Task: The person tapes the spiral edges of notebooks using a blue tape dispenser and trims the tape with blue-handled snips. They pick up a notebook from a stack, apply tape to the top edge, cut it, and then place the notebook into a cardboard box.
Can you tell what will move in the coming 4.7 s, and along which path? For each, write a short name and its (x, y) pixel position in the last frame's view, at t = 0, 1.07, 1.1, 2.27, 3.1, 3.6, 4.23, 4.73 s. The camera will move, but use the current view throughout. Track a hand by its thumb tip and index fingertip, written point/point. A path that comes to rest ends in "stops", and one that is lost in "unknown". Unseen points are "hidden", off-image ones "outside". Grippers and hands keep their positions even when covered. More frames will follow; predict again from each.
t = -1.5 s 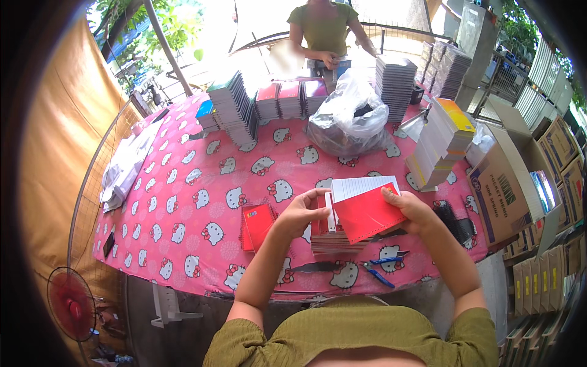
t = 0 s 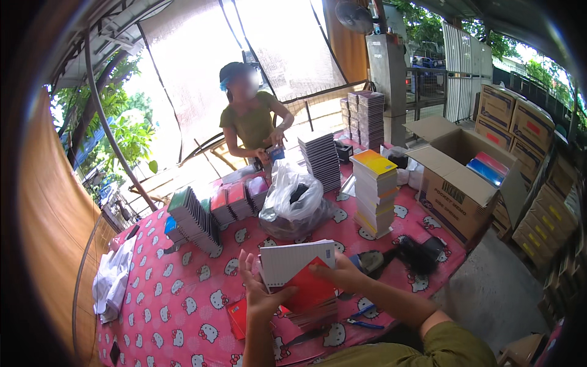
bundle of unbound red notebooks: (298, 271) (291, 275) (292, 277) (222, 293) (211, 300) (215, 305) (275, 264) (314, 243)
loose red notebook cover: hidden hidden hidden (337, 235) (315, 281) (321, 288) (333, 281) (333, 281)
left hand: (297, 288)/(242, 252) (296, 294)/(246, 258) (297, 295)/(248, 258) (218, 314)/(230, 292) (212, 312)/(216, 298) (217, 317)/(224, 298) (267, 295)/(252, 280) (313, 290)/(303, 273)
right hand: (310, 268)/(307, 254) (314, 288)/(316, 244) (314, 290)/(316, 246) (338, 240)/(341, 225) (333, 268)/(318, 269) (327, 290)/(319, 279) (283, 308)/(287, 264) (336, 252)/(329, 222)

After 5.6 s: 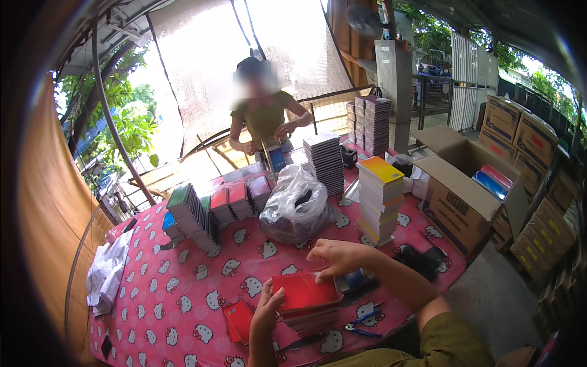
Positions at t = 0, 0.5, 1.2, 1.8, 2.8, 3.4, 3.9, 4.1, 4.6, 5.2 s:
bundle of unbound red notebooks: (307, 298) (319, 302) stops
red notebook: (305, 289) (306, 284) (304, 284) (317, 285) (316, 286) (316, 288) (317, 288) (316, 289) (314, 289) (318, 285)
black spiral coil: hidden hidden hidden hidden (353, 248) (329, 271) (320, 272) (319, 272) (316, 273) (331, 273)
left hand: (281, 289)/(278, 277) (276, 285)/(248, 265) (306, 290)/(283, 268) (304, 273)/(300, 270) (309, 275)/(301, 274) (310, 278)/(302, 273) (309, 279)/(303, 274) stops
right hand: (313, 281)/(308, 261) (321, 275)/(319, 262) (311, 285)/(316, 273) (397, 262)/(404, 254) (360, 249)/(361, 239) (326, 274)/(325, 268) (322, 278)/(325, 265) (319, 278)/(324, 264) (319, 276)/(325, 271) (375, 284)/(368, 274)

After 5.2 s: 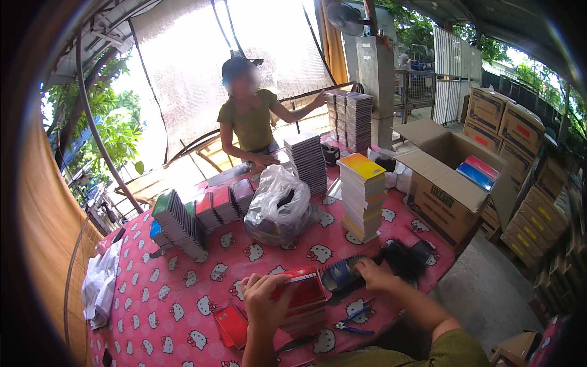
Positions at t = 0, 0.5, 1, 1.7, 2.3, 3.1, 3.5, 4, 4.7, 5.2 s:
blue slide sandal: (343, 273) (331, 242) (312, 246) (282, 248) (344, 280) stops
red notebook: (301, 287) (300, 287) (298, 285) (287, 286) (283, 294) (438, 315) (471, 301) (476, 299) (466, 310) (416, 336)
black spiral coil: (314, 274) (327, 274) (321, 272) (287, 279) (279, 287) (426, 303) (456, 292) hidden hidden hidden
left hand: (294, 285)/(287, 277) (294, 286)/(283, 280) (295, 281)/(279, 266) (248, 282)/(248, 273) (237, 298)/(231, 291) (404, 309)/(404, 303) (437, 298)/(437, 292) (443, 299)/(441, 296) (433, 304)/(431, 302) (388, 324)/(379, 316)
right hand: (362, 282)/(354, 272) (343, 257)/(345, 240) (321, 253)/(317, 233) (300, 253)/(292, 233) (355, 261)/(361, 251) (442, 309)/(448, 291) (472, 292)/(474, 282) (475, 292)/(478, 284) (462, 302)/(465, 290) (413, 325)/(415, 314)

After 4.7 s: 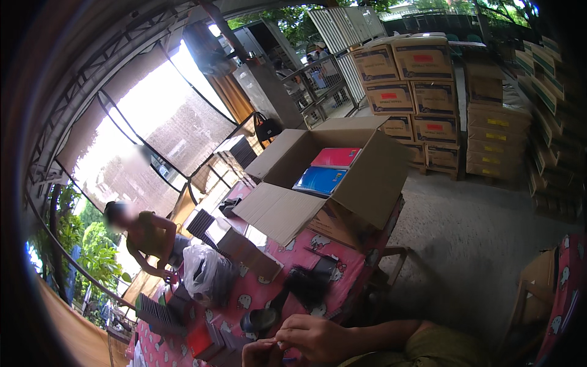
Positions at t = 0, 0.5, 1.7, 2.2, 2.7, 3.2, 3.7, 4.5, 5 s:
red notebook: (288, 357) outside outside outside stops
black spiral coil: hidden hidden hidden hidden hidden (247, 296) (199, 330) (201, 334) (199, 335)
left hand: (279, 343)/(269, 343) (255, 359)/(242, 353) outside (187, 337)/(184, 329) (200, 327)/(197, 323) (197, 335)/(193, 331) (202, 337)/(196, 333) (202, 339)/(196, 336) (202, 341)/(196, 340)
right hand: (287, 348)/(278, 338) (246, 363)/(241, 355) (197, 363)/(192, 358) (251, 305)/(257, 295) (305, 290)/(306, 283) (252, 297)/(247, 288) (198, 328)/(200, 322) (203, 334)/(206, 331) (200, 337)/(200, 328)

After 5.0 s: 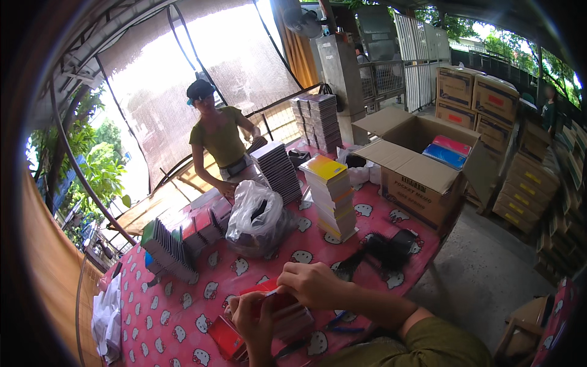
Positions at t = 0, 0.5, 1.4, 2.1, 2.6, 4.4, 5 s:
blue slide sandal: hidden hidden hidden hidden hidden (299, 227) (254, 253)
red notebook: (275, 301) (273, 302) (406, 269) (422, 263) (423, 264) (262, 295) (260, 295)
black spiral coil: (277, 290) (275, 294) hidden hidden hidden (285, 274) (277, 277)
left hand: (269, 300)/(263, 298) (268, 301)/(263, 300) (387, 268)/(387, 265) (404, 267)/(400, 262) (405, 268)/(401, 261) (268, 281)/(255, 274) (249, 289)/(234, 278)
right hand: (279, 294)/(282, 280) (279, 295)/(284, 287) (403, 265)/(404, 256) (424, 262)/(425, 255) (422, 262)/(424, 257) (305, 248)/(297, 233) (286, 257)/(274, 246)

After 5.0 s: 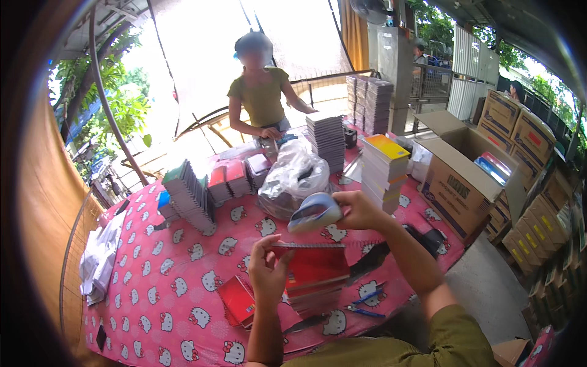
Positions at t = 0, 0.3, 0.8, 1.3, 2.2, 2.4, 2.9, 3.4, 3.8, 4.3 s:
blue slide sandal: (316, 213) (325, 212) (347, 227) (365, 253) stops
blue-handled snips: (363, 306) (363, 306) (363, 306) (367, 299) (348, 308) (340, 311) (361, 307) stops
red notebook: (314, 261) (311, 265) (305, 263) (305, 258) (324, 270) (308, 268) (245, 305) (221, 295) stops
black spiral coil: (328, 245) (319, 248) (312, 242) (311, 239) (337, 274) (306, 266) hidden hidden hidden hidden
left hand: (293, 252)/(279, 237) (282, 256)/(273, 240) (286, 256)/(280, 248) (293, 251)/(282, 246) (321, 294)/(322, 290) (283, 286)/(279, 284) (243, 284)/(245, 277) (274, 252)/(274, 242) (329, 249)/(323, 246) (321, 254)/(326, 247)
right hand: (337, 226)/(327, 212) (326, 231)/(315, 215) (368, 236)/(368, 226) (355, 323)/(356, 304) (353, 308)/(344, 304) (343, 316)/(333, 304) (370, 283)/(376, 271) (408, 245)/(409, 240) (409, 242)/(409, 234) (372, 240)/(373, 233)

